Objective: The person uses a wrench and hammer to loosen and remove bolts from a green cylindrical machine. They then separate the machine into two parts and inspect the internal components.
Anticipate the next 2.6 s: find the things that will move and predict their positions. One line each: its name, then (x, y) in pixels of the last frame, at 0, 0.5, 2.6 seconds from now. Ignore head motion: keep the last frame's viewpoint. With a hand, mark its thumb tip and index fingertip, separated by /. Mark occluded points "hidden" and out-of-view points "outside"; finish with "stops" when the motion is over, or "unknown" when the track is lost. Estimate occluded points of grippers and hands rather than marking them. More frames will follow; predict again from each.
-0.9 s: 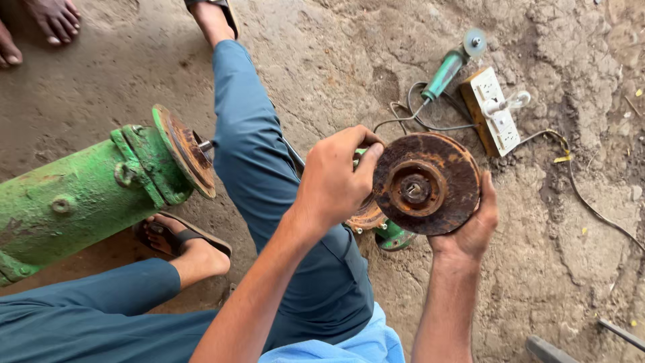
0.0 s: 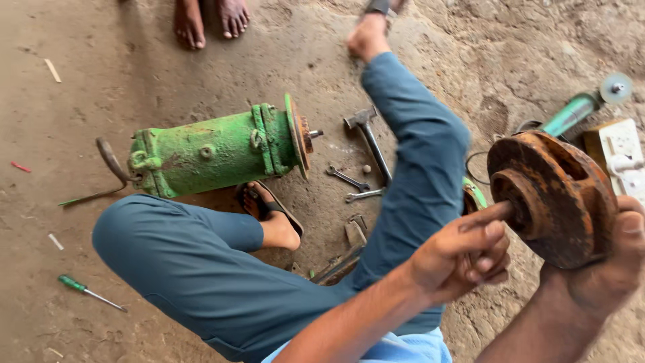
rusty round pump impeller: (552, 199) (379, 131) hidden
left hand: (492, 229)/(516, 216) (250, 150)/(255, 153) (148, 122)/(152, 115)
right hand: (622, 215)/(589, 208) (385, 130)/(385, 145) (321, 132)/(312, 125)

